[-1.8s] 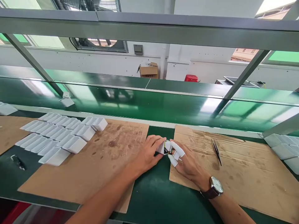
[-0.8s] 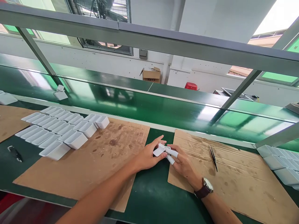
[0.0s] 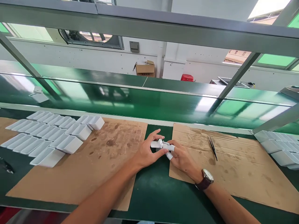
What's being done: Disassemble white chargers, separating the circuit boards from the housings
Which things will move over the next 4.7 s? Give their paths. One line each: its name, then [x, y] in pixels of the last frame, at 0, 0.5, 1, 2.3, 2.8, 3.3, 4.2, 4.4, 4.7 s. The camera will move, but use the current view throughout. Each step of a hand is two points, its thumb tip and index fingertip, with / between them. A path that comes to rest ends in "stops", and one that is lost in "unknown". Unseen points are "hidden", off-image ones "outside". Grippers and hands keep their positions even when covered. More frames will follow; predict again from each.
white charger with circuit board and loose end cap: [159, 146] [160, 145] [159, 145] [166, 141] [168, 146] [167, 146] [168, 148] stops
left hand: [166, 150]/[160, 131] [157, 147]/[160, 131] [164, 149]/[160, 132] [165, 149]/[157, 131] [169, 154]/[167, 137] [169, 155]/[168, 138] [170, 157]/[171, 141] [170, 158]/[171, 142] [169, 159]/[172, 143]
right hand: [168, 152]/[164, 151] [167, 151]/[162, 145] [169, 152]/[164, 152] [171, 143]/[170, 140] [173, 144]/[166, 143] [172, 147]/[164, 145] [171, 149]/[165, 146] [171, 151]/[165, 146] [171, 152]/[166, 147]

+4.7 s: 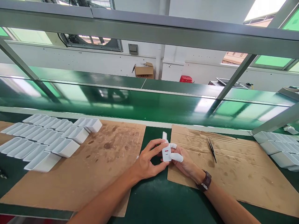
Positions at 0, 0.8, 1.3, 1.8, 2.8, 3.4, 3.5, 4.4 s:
white charger with circuit board and loose end cap: [166, 152] [157, 153] [158, 149] [156, 150] [163, 149] [164, 151] stops
left hand: [167, 162]/[170, 145] [156, 143]/[159, 140] [150, 139]/[157, 136] [142, 134]/[149, 130] [167, 157]/[165, 141] [167, 158]/[167, 142] stops
right hand: [169, 155]/[164, 149] [163, 159]/[157, 152] [165, 155]/[158, 150] [166, 156]/[158, 152] [169, 150]/[163, 146] [167, 155]/[161, 149] stops

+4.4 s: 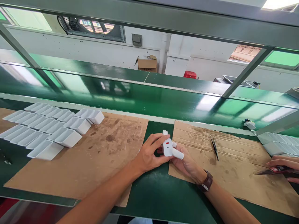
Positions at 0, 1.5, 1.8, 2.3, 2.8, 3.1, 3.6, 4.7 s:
white charger with circuit board and loose end cap: [168, 147] [165, 147] [164, 147] [164, 147] [164, 146] [160, 138] [150, 132] [145, 126]
left hand: [171, 154]/[172, 137] [167, 151]/[173, 141] [168, 152]/[174, 142] [171, 156]/[171, 136] [167, 151]/[170, 138] [163, 145]/[161, 136] [160, 139]/[157, 130] [161, 134]/[153, 127]
right hand: [171, 150]/[163, 146] [168, 155]/[166, 142] [169, 155]/[166, 143] [168, 152]/[163, 149] [167, 152]/[165, 143] [165, 152]/[165, 140] [169, 143]/[171, 137] [167, 146]/[171, 136]

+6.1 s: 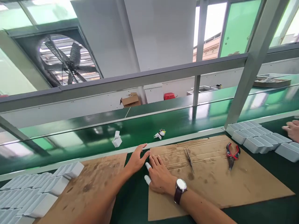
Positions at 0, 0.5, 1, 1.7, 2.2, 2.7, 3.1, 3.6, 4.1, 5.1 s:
empty white charger housing: [76, 169] [76, 169] [76, 169] [76, 169] [72, 178] [103, 160] [139, 160] [135, 165] [135, 171] [139, 177]
left hand: [147, 152]/[146, 145] [156, 153]/[159, 153] [158, 168]/[158, 156] [147, 173]/[147, 166] [84, 183]/[81, 180] [102, 163]/[102, 162] [135, 167]/[136, 166] [132, 169]/[130, 154] [134, 174]/[136, 163] [138, 185]/[139, 172]
right hand: [145, 178]/[146, 165] [144, 182]/[148, 168] [212, 212]/[203, 187] [181, 202]/[169, 191] [144, 187]/[140, 186] [142, 185]/[139, 182] [144, 186]/[140, 185] [150, 188]/[146, 191] [148, 173]/[145, 167] [143, 176]/[143, 171]

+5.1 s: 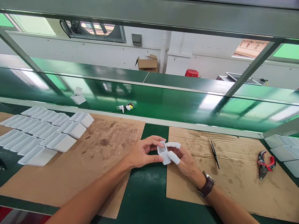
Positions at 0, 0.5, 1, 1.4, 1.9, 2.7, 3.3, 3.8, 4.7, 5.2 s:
empty white charger housing: [164, 153] [164, 152] [163, 149] [162, 150] [158, 150] [158, 152] [160, 152] [159, 153] [162, 151] [162, 150]
left hand: [162, 161]/[164, 148] [165, 163]/[164, 149] [160, 146]/[161, 148] [165, 156]/[163, 150] [160, 145]/[165, 144] [160, 150]/[166, 147] [161, 152]/[166, 148] [161, 155]/[165, 152] [161, 151]/[163, 152] [159, 150]/[163, 151]
right hand: [168, 153]/[165, 146] [165, 157]/[164, 145] [162, 161]/[163, 144] [162, 160]/[163, 145] [166, 157]/[162, 147] [162, 160]/[160, 149] [163, 164]/[160, 147] [163, 161]/[159, 148] [171, 158]/[163, 145] [170, 158]/[164, 145]

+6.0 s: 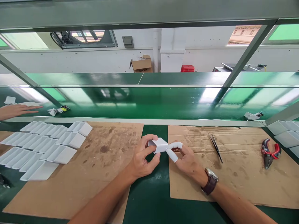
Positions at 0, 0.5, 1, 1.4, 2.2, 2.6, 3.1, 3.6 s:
left hand: [157, 152]/[160, 153] [158, 150]/[163, 148] [157, 150]/[162, 148] [159, 152]/[164, 151] [159, 151]/[164, 150] [158, 149]/[163, 148] [162, 154]/[168, 154] [158, 148]/[164, 150]
right hand: [169, 150]/[168, 149] [172, 152]/[169, 153] [172, 149]/[167, 144] [172, 148]/[167, 146] [173, 148]/[168, 142] [176, 149]/[168, 150] [167, 153]/[166, 141] [171, 148]/[165, 141]

